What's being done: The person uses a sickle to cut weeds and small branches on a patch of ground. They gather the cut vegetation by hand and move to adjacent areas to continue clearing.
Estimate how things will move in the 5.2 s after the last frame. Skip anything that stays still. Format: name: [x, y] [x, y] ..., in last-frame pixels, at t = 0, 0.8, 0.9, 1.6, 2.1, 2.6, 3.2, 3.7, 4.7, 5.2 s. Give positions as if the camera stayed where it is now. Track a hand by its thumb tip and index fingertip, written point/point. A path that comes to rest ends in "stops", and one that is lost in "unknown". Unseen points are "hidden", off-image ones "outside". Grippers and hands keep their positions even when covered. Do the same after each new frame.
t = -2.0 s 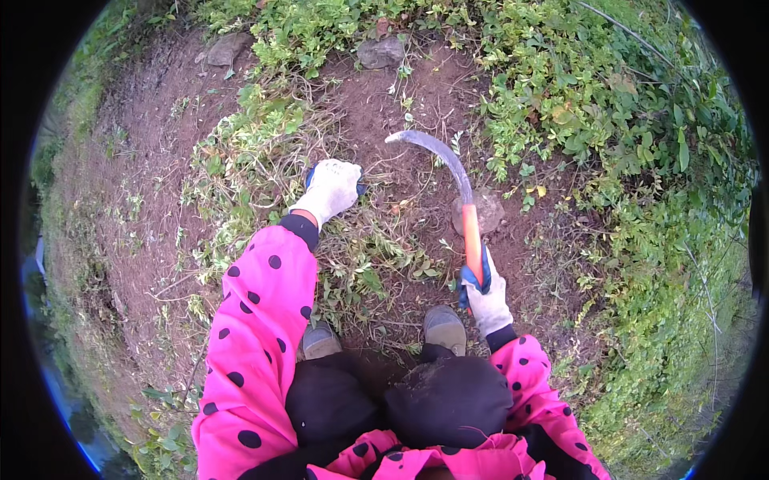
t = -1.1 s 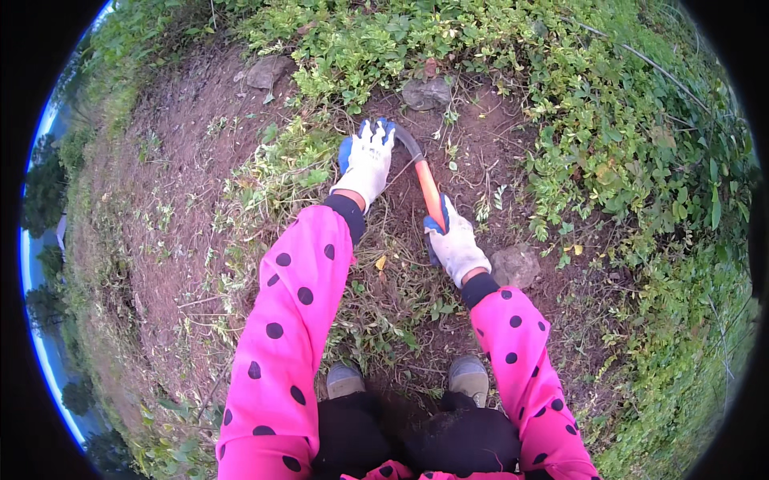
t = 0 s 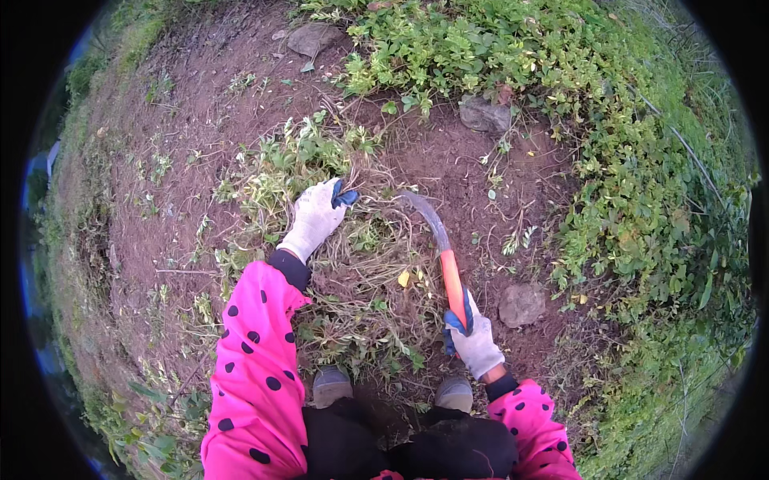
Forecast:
sickle with orange handle: [446, 252] [444, 267] [442, 267] [459, 275] [427, 275] [413, 132] [421, 286] [527, 315] [491, 355] [493, 362]
pile of cut weeds: [342, 246] [365, 275] [367, 271] [336, 293] [330, 286] [328, 283] [334, 292] [349, 261] [351, 271] [349, 286]
left hand: [342, 202]/[337, 179] [418, 183]/[414, 160] [406, 181]/[396, 166] [344, 266]/[329, 265] [334, 236]/[323, 209] [317, 229]/[306, 234] [308, 231]/[302, 207] [445, 283]/[457, 257] [441, 370]/[475, 345] [325, 292]/[327, 270]
right hand: [448, 315]/[464, 284] [441, 337]/[455, 303] [439, 337]/[452, 302] [465, 336]/[481, 304] [447, 332]/[458, 297] [428, 206]/[443, 175] [444, 352]/[456, 314] [502, 371]/[524, 349] [487, 412]/[503, 388] [488, 409]/[510, 384]

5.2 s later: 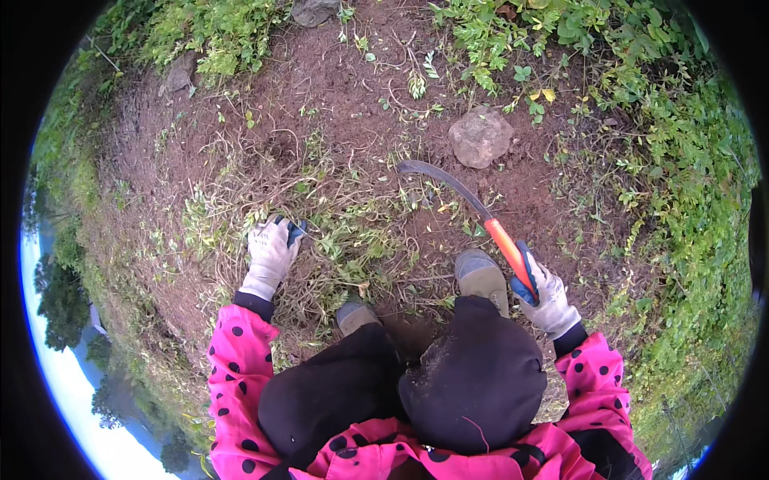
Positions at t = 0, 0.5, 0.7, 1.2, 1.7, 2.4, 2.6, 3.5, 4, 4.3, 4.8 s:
sickle with orange handle: [490, 222] [535, 212] [491, 200] [509, 225] [460, 164] [440, 193] [445, 189] [474, 214] [510, 250] [524, 236] [469, 221]
pile of cut weeds: [294, 222] [292, 213] [292, 214] [289, 235] [262, 224] [271, 215] [272, 217] [278, 238] [294, 242] [295, 240] [254, 261]
left hand: [299, 240]/[289, 221] [374, 213]/[365, 158] [370, 211]/[365, 184] [274, 274]/[261, 259] [378, 186]/[355, 138] [342, 194]/[332, 181] [340, 195]/[333, 180] [292, 265]/[275, 239] [291, 262]/[273, 239] [280, 264]/[261, 246] [226, 297]/[216, 285]
right hand: [515, 280]/[524, 240] [532, 269]/[542, 234] [502, 257]/[505, 218] [516, 279]/[520, 243] [469, 222]/[477, 188] [461, 240]/[463, 201] [460, 233]/[463, 195] [491, 266]/[493, 230] [541, 293]/[525, 258] [550, 287]/[541, 252] [499, 271]/[492, 233]

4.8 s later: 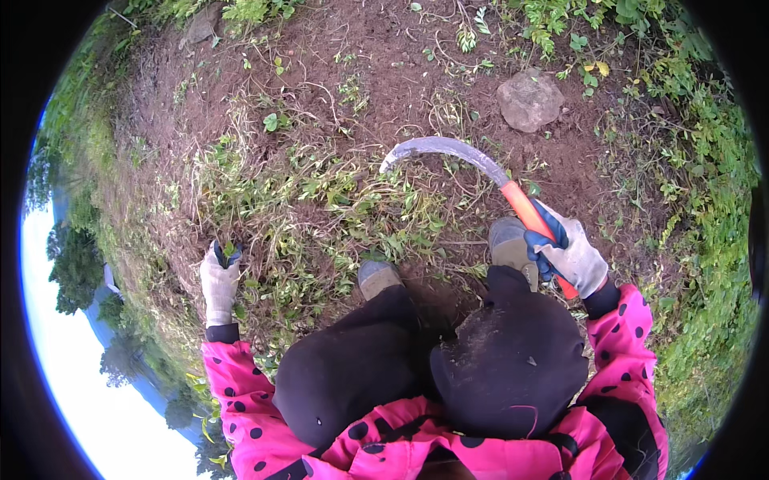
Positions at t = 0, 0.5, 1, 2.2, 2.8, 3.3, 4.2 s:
sickle with orange handle: [508, 186] [538, 178] [527, 187] [508, 159] [445, 165] [450, 160] [393, 140]
pile of cut weeds: [270, 216] [276, 192] [298, 197] [280, 190] [278, 204] [268, 232] [248, 232]
left hand: [238, 253]/[229, 241] [395, 170]/[399, 133] [423, 225]/[407, 158] [298, 213]/[275, 182] [342, 193]/[345, 174] [225, 274]/[207, 254] [338, 256]/[320, 212]
right hand: [536, 243]/[530, 201] [544, 237]/[548, 197] [539, 247]/[540, 206] [522, 217]/[527, 181] [482, 209]/[481, 176] [475, 205]/[474, 168] [432, 185]/[428, 147]

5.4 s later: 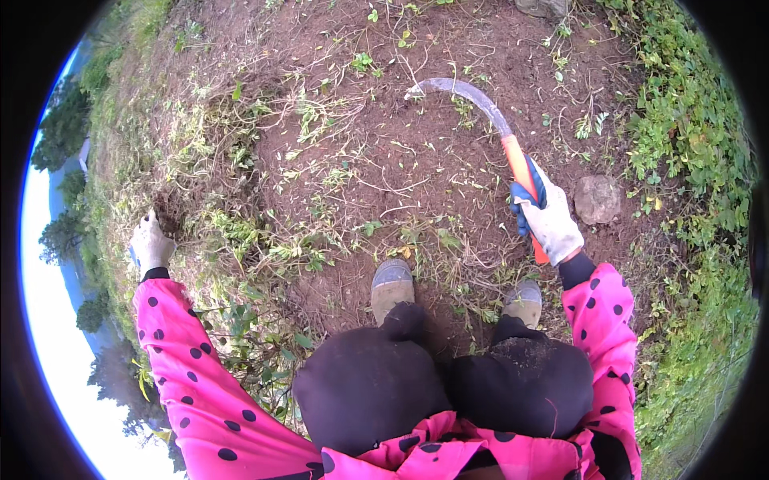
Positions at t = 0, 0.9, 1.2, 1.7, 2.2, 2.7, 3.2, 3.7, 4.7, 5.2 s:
sickle with orange handle: [508, 138] [562, 238] [554, 235] [556, 216] [684, 282] hidden hidden hidden hidden hidden
pile of cut weeds: [204, 192] [218, 143] stops
small handful of weed stems: hidden [387, 218] [438, 217] [415, 210] [248, 262] hidden hidden hidden hidden hidden
left hand: [169, 235]/[151, 206] [392, 220]/[391, 192] [429, 229]/[434, 205] [411, 228]/[414, 226] [240, 258]/[244, 258] [135, 360]/[132, 358] [54, 349]/[62, 321] outside [44, 183]/[58, 176] unknown
right hand: [513, 191]/[521, 159] [536, 282]/[553, 255] [522, 283]/[540, 262] [519, 287]/[543, 265] [602, 332]/[611, 314] outside outside outside outside unknown

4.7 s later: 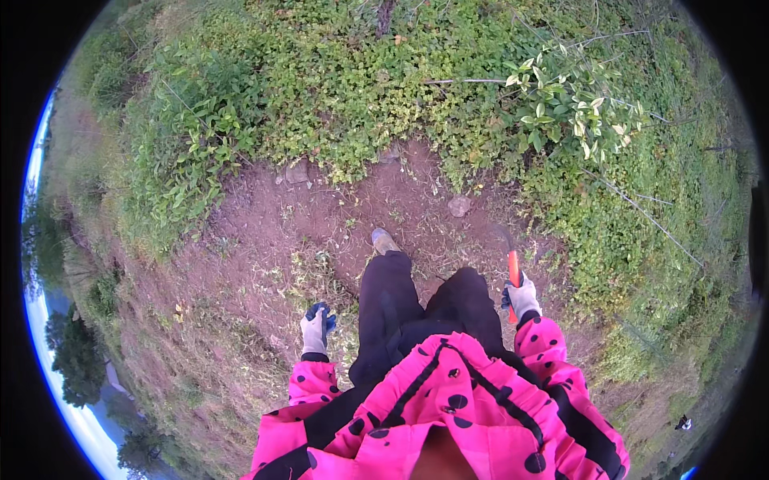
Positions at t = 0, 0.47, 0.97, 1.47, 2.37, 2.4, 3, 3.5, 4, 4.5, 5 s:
sickle with orange handle: [512, 252] [483, 211] [504, 137] [496, 114] [495, 121] stops
bunch of long dry stalks: [505, 82] [505, 82] [505, 82] [505, 82] [450, 32] [451, 30] [475, 55] [494, 72] [465, 64] [424, 76] [415, 84]
left hand: [315, 310]/[317, 307] [310, 277]/[312, 274] [361, 208]/[361, 205] [443, 93]/[439, 78] [423, 33]/[423, 34] [433, 29]/[431, 32] [416, 81]/[414, 74] [498, 94]/[498, 78] [457, 75]/[457, 76] [388, 97]/[385, 97] [392, 109]/[388, 105]
right hand: [499, 282]/[503, 276] [479, 270]/[492, 258] [498, 209]/[506, 201] [490, 173]/[490, 168] [503, 68]/[502, 63] [503, 71]/[502, 66] [491, 91]/[489, 89] [481, 98]/[484, 95] [502, 136]/[510, 133] [476, 121]/[485, 117] [515, 121]/[512, 116]

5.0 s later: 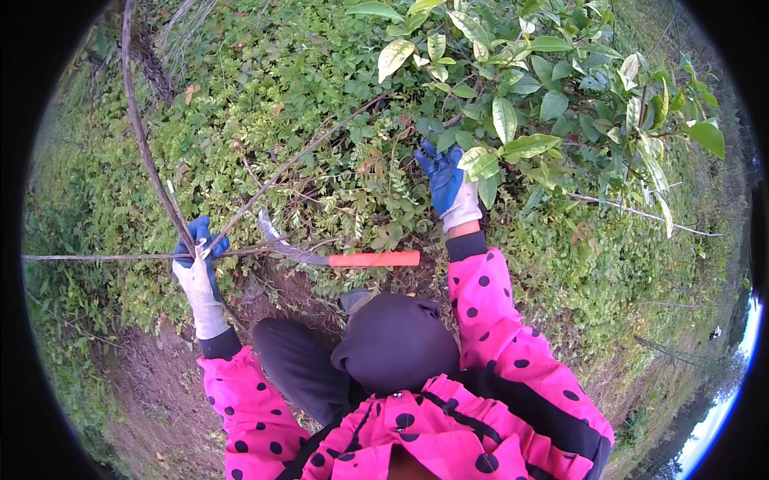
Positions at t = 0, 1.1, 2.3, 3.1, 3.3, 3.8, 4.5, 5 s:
bunch of long dry stalks: [162, 192] [262, 101] [215, 168] [214, 208] [231, 208] [223, 204] [257, 259] [154, 310]
left hand: [205, 233]/[205, 220] [313, 212]/[306, 192] [267, 226]/[267, 212] [258, 262]/[257, 244] [271, 267]/[270, 249] [273, 301]/[277, 277] [229, 377]/[216, 362] [199, 385]/[187, 382]
right hand: [459, 149]/[450, 141] [410, 78]/[404, 81] [261, 301]/[266, 276] [398, 242]/[403, 246] [373, 246]/[373, 252] [255, 178]/[256, 196] [352, 250]/[329, 200] [294, 305]/[244, 207]

